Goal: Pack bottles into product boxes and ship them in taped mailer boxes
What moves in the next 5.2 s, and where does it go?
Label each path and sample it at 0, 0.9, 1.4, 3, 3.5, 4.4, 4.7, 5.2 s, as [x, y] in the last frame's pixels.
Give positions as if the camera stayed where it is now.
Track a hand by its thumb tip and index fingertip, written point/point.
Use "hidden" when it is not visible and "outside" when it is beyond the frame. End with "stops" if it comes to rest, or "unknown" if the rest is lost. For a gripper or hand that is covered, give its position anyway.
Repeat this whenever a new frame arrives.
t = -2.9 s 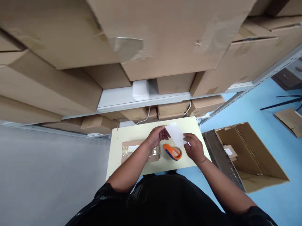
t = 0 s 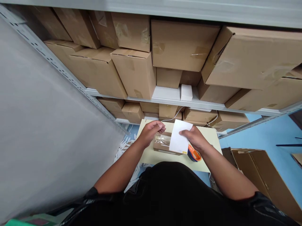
white shipping label: [180, 136] [182, 148] [181, 148] [167, 135] [170, 140] stops
left hand: [164, 125]/[164, 128] [172, 131]/[171, 134] [174, 134]/[173, 137] unknown
right hand: [179, 133]/[177, 130] [179, 141]/[176, 140] [177, 141]/[175, 141] [177, 136]/[178, 137] [180, 138]/[179, 138] [174, 142]/[174, 138] [180, 144]/[183, 139] [182, 144]/[182, 142]

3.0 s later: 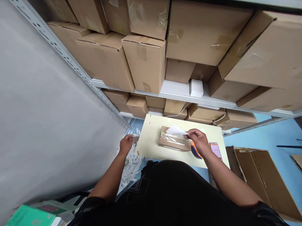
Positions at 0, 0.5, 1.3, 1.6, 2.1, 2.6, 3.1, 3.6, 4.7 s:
white shipping label: [176, 131] [178, 136] [174, 137] [175, 136] [175, 137] [179, 137] [177, 140] [196, 141] outside
taped brown cardboard mailer box: [175, 140] [175, 140] [175, 140] [174, 136] [177, 139] [186, 140] [183, 144] [201, 145] outside
right hand: [188, 133]/[188, 133] [189, 135]/[188, 134] [181, 138]/[180, 134] [187, 140]/[189, 136] [188, 141]/[188, 138] [194, 136]/[189, 131] [193, 139]/[189, 135] [216, 152]/[212, 145] outside

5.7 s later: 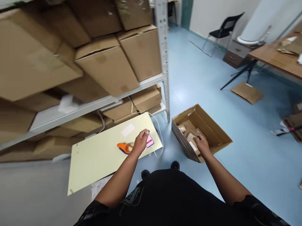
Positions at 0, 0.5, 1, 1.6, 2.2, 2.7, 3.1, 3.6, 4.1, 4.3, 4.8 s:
left hand: [148, 132]/[150, 132] [80, 191]/[90, 184] outside outside outside outside outside outside unknown
right hand: [197, 138]/[196, 137] [142, 150]/[145, 147] [81, 184]/[89, 177] outside/[32, 225] outside outside outside outside outside outside outside

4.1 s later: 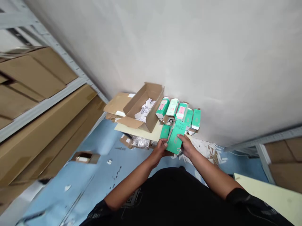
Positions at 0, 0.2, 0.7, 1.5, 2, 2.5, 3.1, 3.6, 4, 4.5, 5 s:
green product box: [176, 137] [190, 145] outside outside outside outside outside outside outside stops
left hand: [167, 143]/[168, 141] [169, 145]/[172, 147] [224, 194]/[217, 194] outside outside outside outside outside outside outside outside
right hand: [177, 135]/[176, 133] [192, 144]/[192, 143] outside outside outside outside outside outside outside outside outside

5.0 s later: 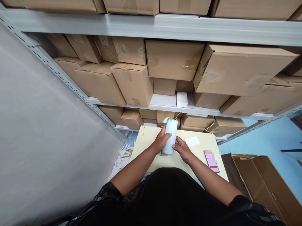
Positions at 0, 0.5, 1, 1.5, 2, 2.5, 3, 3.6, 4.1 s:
green product box: [164, 154] [164, 154] [164, 154] [164, 154] [164, 151] [164, 148] [164, 147] [165, 148] [167, 147]
pale blue bottle with strap: [170, 136] [173, 133] [173, 130] [171, 131] [172, 137] [173, 136] [168, 141] [167, 146] [170, 146]
left hand: [172, 133]/[170, 125] [170, 130]/[170, 126] [176, 131]/[172, 126] [175, 134]/[170, 127] [176, 144]/[169, 130] [166, 155]/[164, 140] [164, 153]/[163, 140] [167, 154]/[163, 142] [167, 153]/[166, 147]
right hand: [172, 145]/[170, 139] [174, 143]/[174, 136] [173, 142]/[175, 136] [171, 143]/[173, 137] [170, 130]/[173, 122] [174, 129]/[178, 120] [165, 144]/[168, 133] [167, 149]/[166, 146] [169, 146]/[169, 144]

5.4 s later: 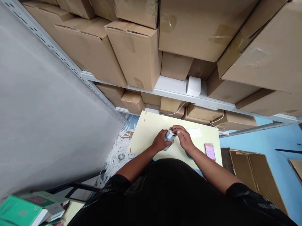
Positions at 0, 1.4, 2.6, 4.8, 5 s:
green product box: [168, 142] [169, 143] [168, 144] [146, 113] [146, 112]
pale blue bottle with strap: [170, 135] [171, 141] [169, 143] [145, 109] [145, 108]
left hand: [172, 142]/[169, 134] [168, 149]/[168, 137] [166, 151]/[163, 139] [142, 120]/[140, 113] [138, 127]/[136, 123]
right hand: [176, 132]/[173, 133] [170, 145]/[169, 139] [174, 152]/[171, 143] [148, 125]/[151, 123] [155, 133]/[157, 132]

